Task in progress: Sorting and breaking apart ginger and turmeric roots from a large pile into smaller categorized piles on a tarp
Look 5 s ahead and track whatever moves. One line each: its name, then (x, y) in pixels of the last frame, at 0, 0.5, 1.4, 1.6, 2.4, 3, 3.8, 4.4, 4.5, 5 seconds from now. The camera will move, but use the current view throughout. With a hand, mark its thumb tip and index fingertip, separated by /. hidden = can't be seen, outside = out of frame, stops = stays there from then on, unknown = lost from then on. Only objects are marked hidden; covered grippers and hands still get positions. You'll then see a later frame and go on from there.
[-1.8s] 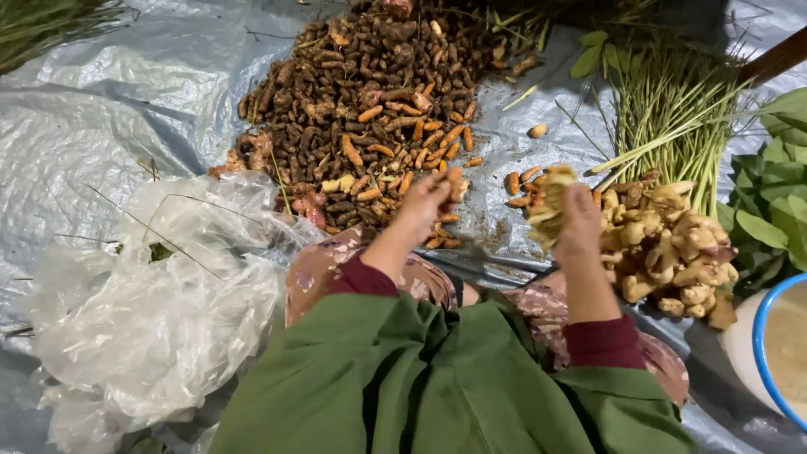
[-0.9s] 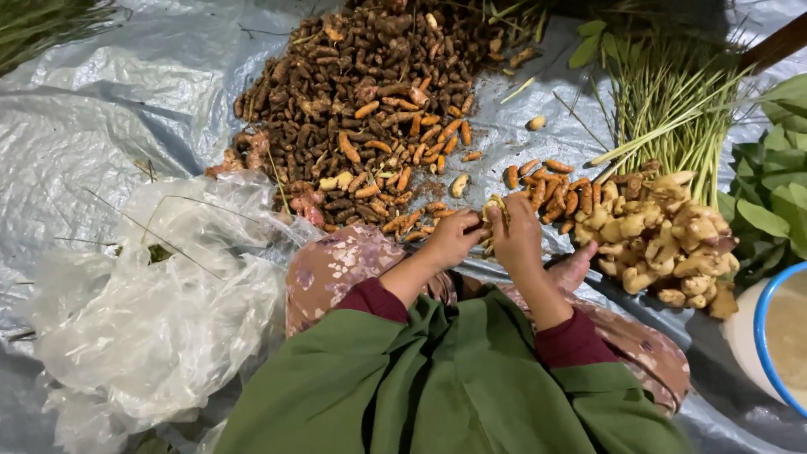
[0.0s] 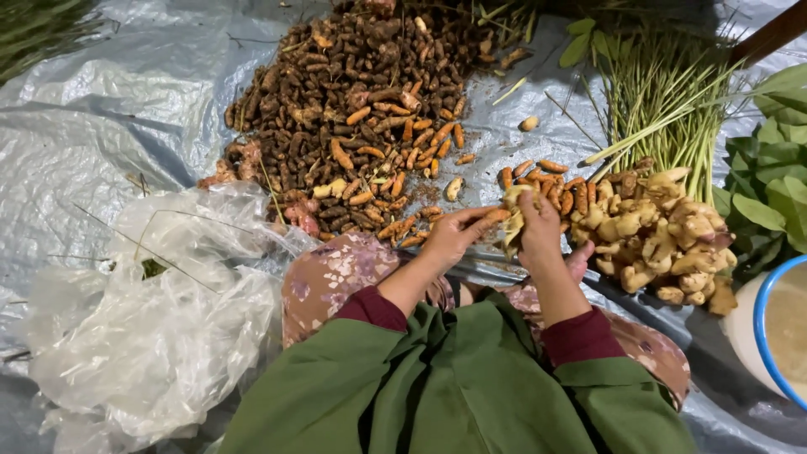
yellowish crumpled scrubbing rag: (514, 214) (499, 213) (494, 210) (498, 212) (490, 212) (569, 202) (578, 200) (483, 208) stops
handful of turmeric roots: (493, 219) (469, 210) (478, 228) (477, 225) (478, 229) hidden hidden hidden hidden hidden
left hand: (493, 223)/(494, 210) (467, 199)/(470, 198) (480, 207)/(483, 207) (476, 208)/(480, 212) (478, 219)/(482, 229) (458, 204)/(455, 198) (433, 202)/(432, 192) (476, 220)/(479, 215) stops
right hand: (533, 188)/(525, 189) (509, 198)/(502, 195) (485, 209)/(490, 199) (497, 201)/(493, 201) (477, 215)/(486, 207) (542, 196)/(568, 193) (597, 168)/(600, 173) (481, 210)/(487, 196) (493, 202)/(494, 196) (481, 217)/(490, 201)

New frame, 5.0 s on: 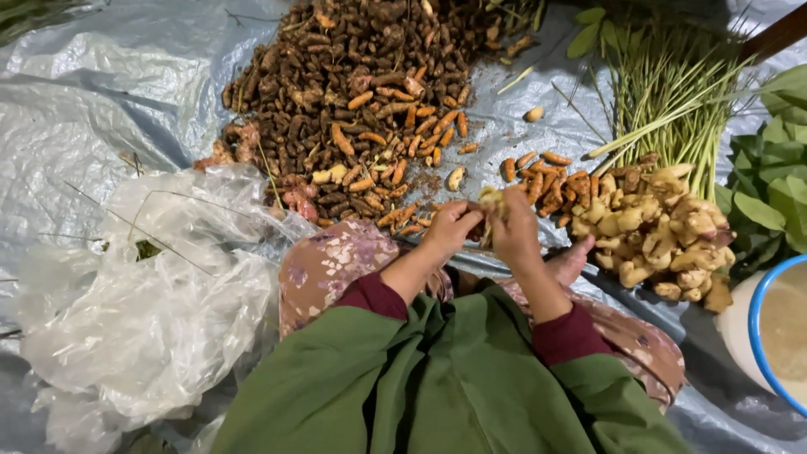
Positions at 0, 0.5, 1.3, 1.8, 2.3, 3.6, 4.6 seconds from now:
yellowish crumpled scrubbing rag: (490, 207) (494, 203) (509, 201) (505, 209) (503, 205) (532, 198) (500, 208)
left hand: (480, 213)/(485, 210) (485, 204)/(482, 193) (490, 212)/(495, 202) (486, 204)/(482, 194) (490, 205)/(488, 202) (474, 198)/(479, 189) (477, 196)/(484, 195)
right hand: (484, 212)/(493, 196) (493, 203)/(494, 199) (512, 187)/(510, 189) (519, 184)/(519, 186) (506, 192)/(505, 191) (564, 178)/(549, 174) (505, 195)/(505, 191)

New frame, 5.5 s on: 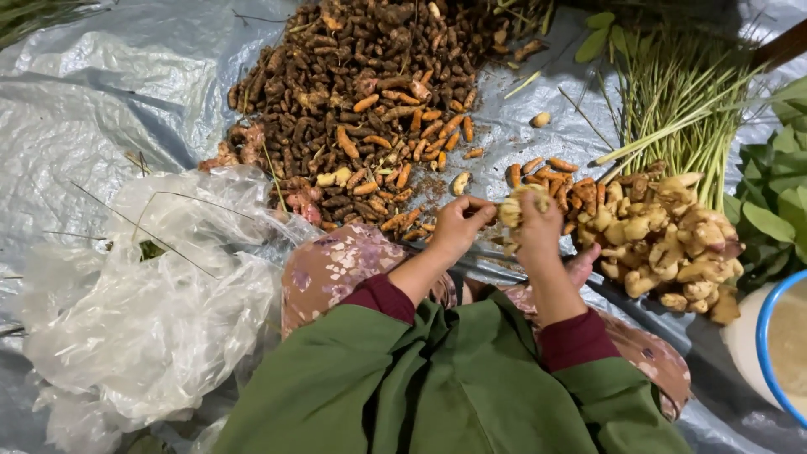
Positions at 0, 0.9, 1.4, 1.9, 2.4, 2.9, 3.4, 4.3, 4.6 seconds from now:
yellowish crumpled scrubbing rag: (517, 209) (604, 207) (617, 196) (481, 202) (521, 201) (516, 195) (517, 194) (497, 200) (525, 193)
handful of turmeric roots: hidden hidden hidden (466, 222) (488, 214) (491, 214) (499, 220) (477, 225) (496, 216)
left hand: (494, 208)/(491, 206) (403, 187)/(389, 190) (415, 207)/(397, 207) (477, 216)/(479, 208) (485, 215)/(489, 195) (479, 207)/(490, 192) (498, 226)/(502, 203) (478, 212)/(488, 206) (492, 217)/(500, 206)
right hand: (528, 189)/(528, 192) (613, 194)/(615, 186) (641, 173)/(658, 168) (479, 214)/(484, 189) (544, 184)/(536, 187) (514, 187)/(514, 186) (518, 186)/(516, 184) (485, 205)/(502, 183) (526, 182)/(532, 184)

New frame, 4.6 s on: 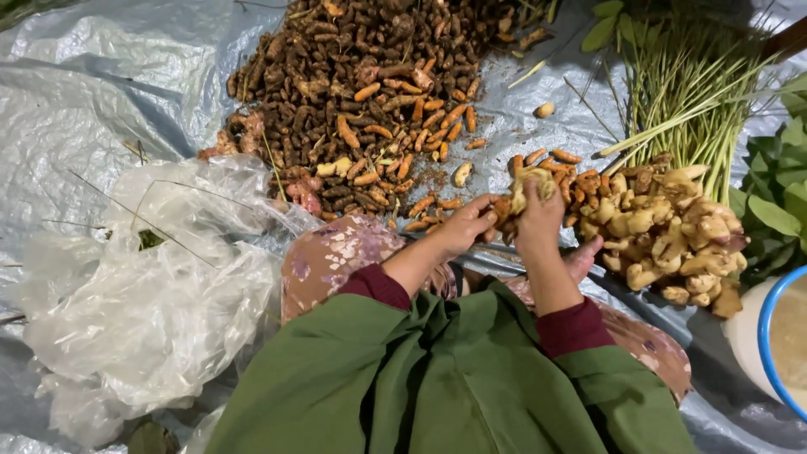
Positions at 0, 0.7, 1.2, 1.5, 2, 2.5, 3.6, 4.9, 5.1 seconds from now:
yellowish crumpled scrubbing rag: (530, 189) (502, 190) (509, 203) (623, 198) (655, 187) (652, 207) (495, 204) (520, 206) (489, 208)
left hand: (496, 212)/(504, 202) (489, 213)/(496, 195) (484, 225)/(504, 176) (461, 182)/(465, 160) (434, 197)/(443, 194) (448, 200)/(446, 195) (490, 212)/(493, 208) (486, 203)/(496, 198) (477, 201)/(480, 205)
right hand: (531, 178)/(537, 179) (501, 193)/(503, 181) (493, 225)/(507, 203) (666, 171)/(653, 165) (645, 182)/(654, 178) (713, 181)/(672, 177) (484, 210)/(496, 198) (534, 190)/(526, 188) (481, 209)/(490, 198)

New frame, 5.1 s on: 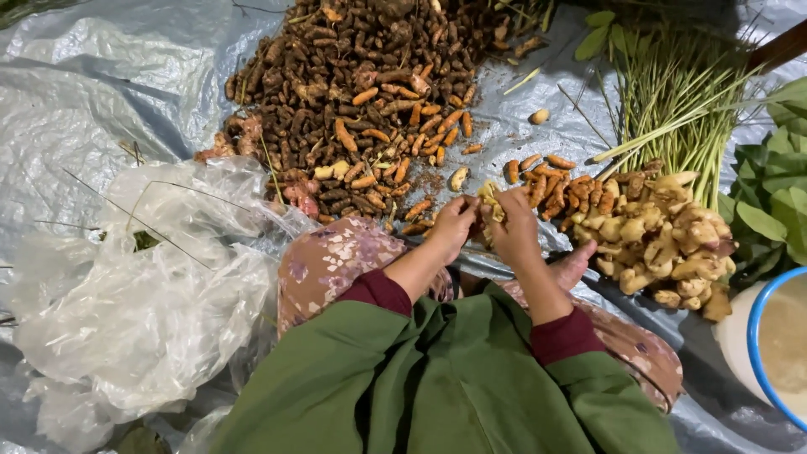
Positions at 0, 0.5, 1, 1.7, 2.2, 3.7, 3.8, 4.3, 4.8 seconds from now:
yellowish crumpled scrubbing rag: (489, 207) (504, 218) (525, 213) (659, 191) (634, 189) (530, 196) (516, 193) (489, 196) (518, 200)
handful of turmeric roots: hidden hidden hidden hidden (432, 179) (497, 203) (489, 199) (464, 192) (482, 201)
left hand: (477, 200)/(480, 204) (494, 215)/(483, 207) (491, 208)/(484, 194) (434, 207)/(433, 200) (437, 183)/(423, 191) (489, 196)/(503, 188) (482, 189)/(486, 189) (462, 177)/(464, 164) (473, 182)/(486, 196)
right hand: (481, 208)/(490, 197) (499, 208)/(506, 203) (509, 203)/(521, 195) (652, 184)/(670, 180) (638, 180)/(681, 166) (548, 175)/(537, 175) (508, 188)/(520, 177) (486, 193)/(496, 177) (541, 176)/(537, 172)

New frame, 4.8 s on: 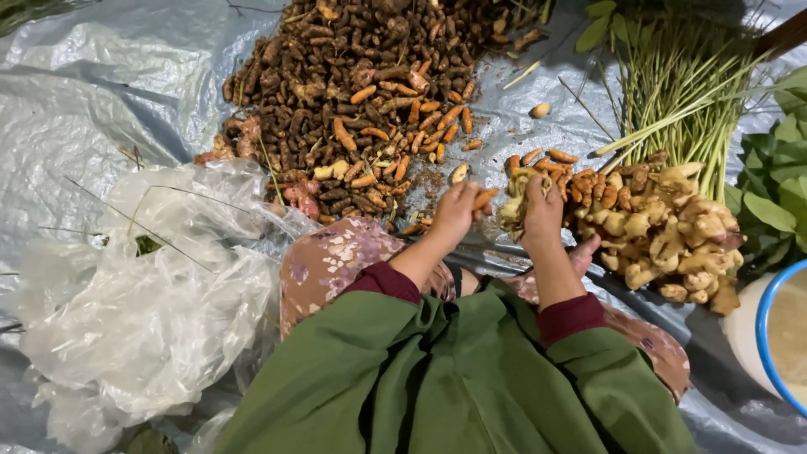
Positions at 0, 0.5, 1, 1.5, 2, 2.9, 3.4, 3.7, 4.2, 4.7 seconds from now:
yellowish crumpled scrubbing rag: (520, 201) (508, 202) (532, 196) (535, 196) (528, 196) (511, 186) (508, 196) (605, 189) (556, 186) (639, 189)
handful of turmeric roots: (483, 202) (484, 217) (499, 206) (498, 207) (494, 209) (486, 193) (486, 203) hidden hidden hidden
left hand: (474, 182)/(487, 196) (487, 195)/(493, 209) (493, 187)/(499, 206) (492, 186)/(498, 211) (491, 185)/(493, 213) (482, 199)/(475, 175) (491, 210)/(493, 188) (469, 177)/(464, 176) (436, 210)/(432, 214) (448, 216)/(444, 207)
right hand: (543, 176)/(539, 172) (517, 180)/(516, 185) (552, 169)/(543, 174) (542, 175)/(549, 174) (540, 180)/(549, 176) (504, 183)/(521, 162) (486, 205)/(507, 183) (605, 160)/(624, 162) (567, 199)/(558, 172) (679, 162)/(665, 158)

